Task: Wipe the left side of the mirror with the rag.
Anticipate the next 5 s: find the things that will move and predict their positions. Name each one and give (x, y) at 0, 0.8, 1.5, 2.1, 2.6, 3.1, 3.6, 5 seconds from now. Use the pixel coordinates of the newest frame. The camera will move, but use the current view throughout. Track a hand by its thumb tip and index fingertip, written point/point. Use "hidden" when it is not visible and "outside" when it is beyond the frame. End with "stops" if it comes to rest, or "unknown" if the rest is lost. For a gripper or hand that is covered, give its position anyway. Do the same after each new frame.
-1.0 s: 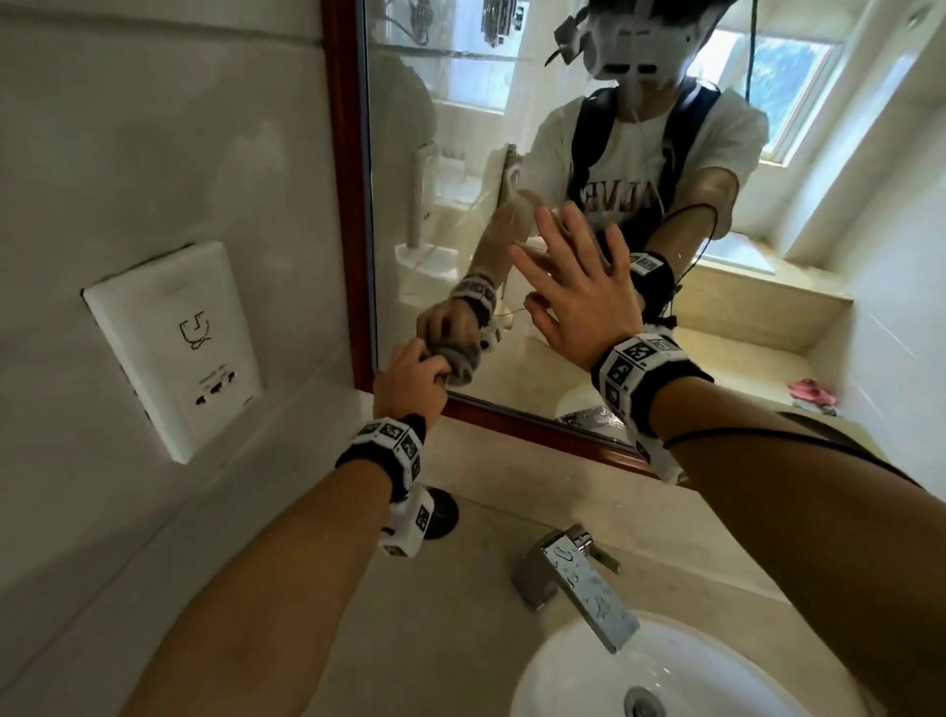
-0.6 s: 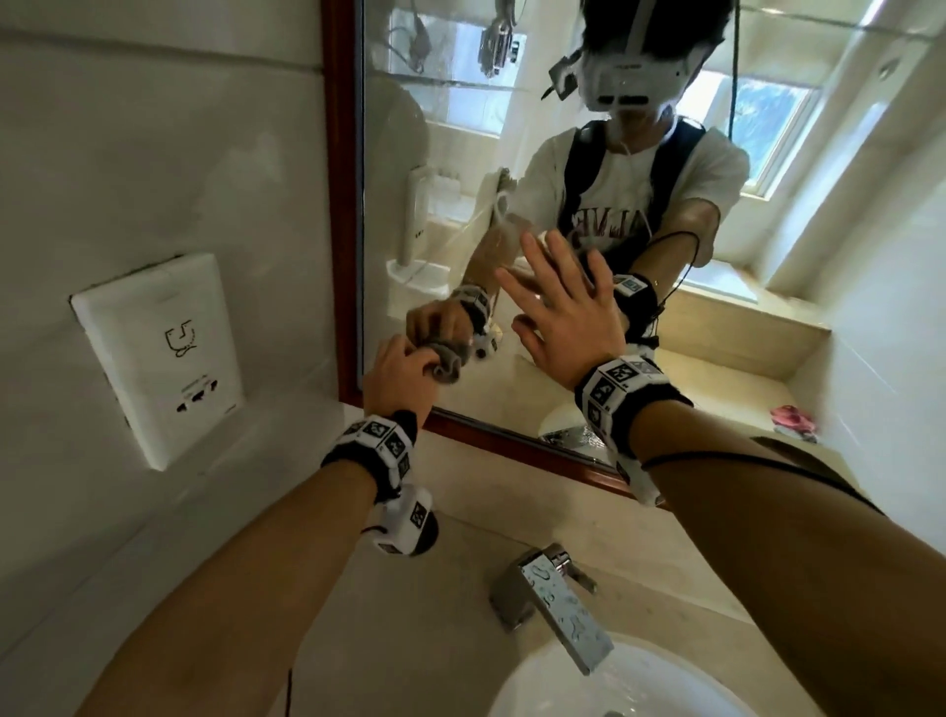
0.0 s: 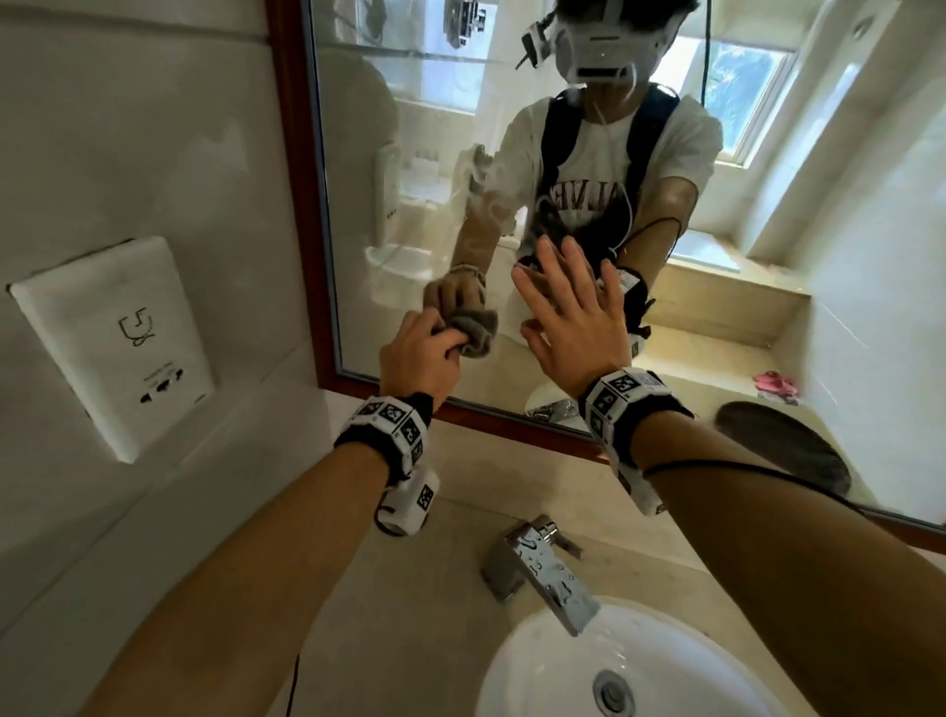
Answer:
gray rag: (461, 339) (486, 260) (493, 413) (555, 292) (538, 425) (611, 308) (569, 435) (682, 343)
left hand: (455, 352)/(462, 345) (478, 272)/(483, 262) (485, 413)/(493, 407) (544, 307)/(548, 301) (521, 451)/(528, 445) (592, 328)/(593, 320) (551, 451)/(555, 450) (662, 364)/(671, 361)
right hand: (528, 322)/(523, 264) (579, 356)/(568, 289) (588, 365)/(583, 302) (634, 387)/(619, 320) (658, 411)/(643, 345) (679, 439)/(680, 363) (683, 452)/(686, 374) (732, 462)/(739, 392)

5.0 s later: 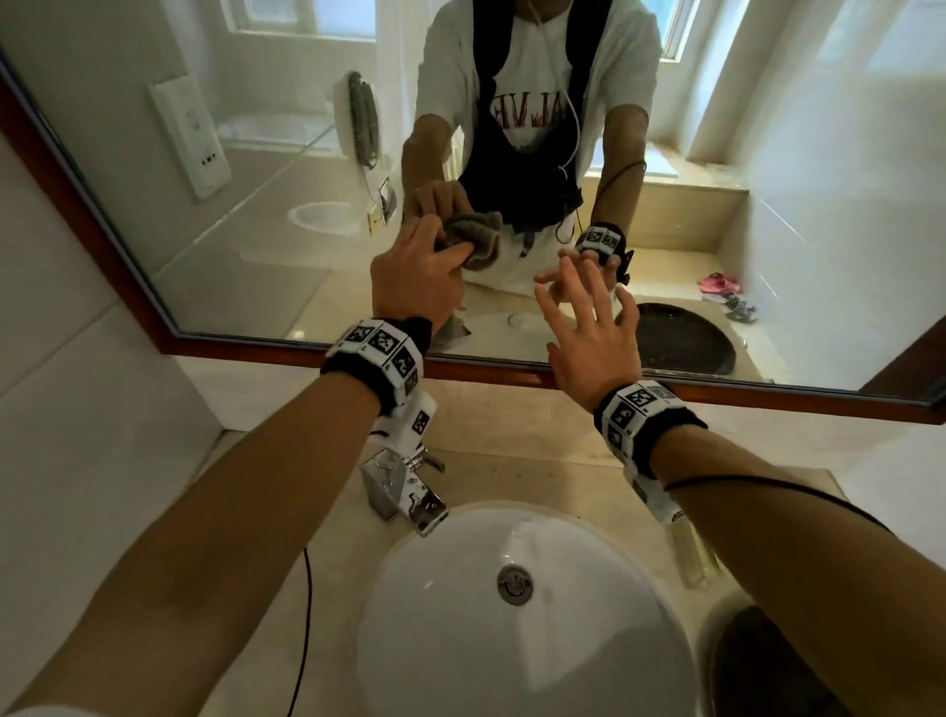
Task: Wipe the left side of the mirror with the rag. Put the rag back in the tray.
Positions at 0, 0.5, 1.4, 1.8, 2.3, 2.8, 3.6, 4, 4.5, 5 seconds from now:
gray rag: (469, 244) (480, 364) (558, 371) (635, 270) (651, 354) (642, 399) (616, 461) (586, 484) (685, 567) (870, 705)
left hand: (455, 269)/(460, 263) (465, 381)/(460, 379) (548, 377)/(547, 371) (622, 300)/(630, 291) (643, 368)/(645, 357) (635, 401)/(641, 389) (631, 442)/(606, 381) (589, 459)/(569, 420) (658, 561)/(638, 495) (808, 671)/(779, 588)
right hand: (555, 355)/(545, 285) (620, 370)/(612, 304) (657, 401)/(683, 323) (668, 404)/(711, 331) (718, 426)/(762, 354) (712, 442)/(746, 377) (614, 479)/(627, 415) (590, 498)/(602, 449) (685, 575)/(707, 540) (876, 713)/(889, 675)

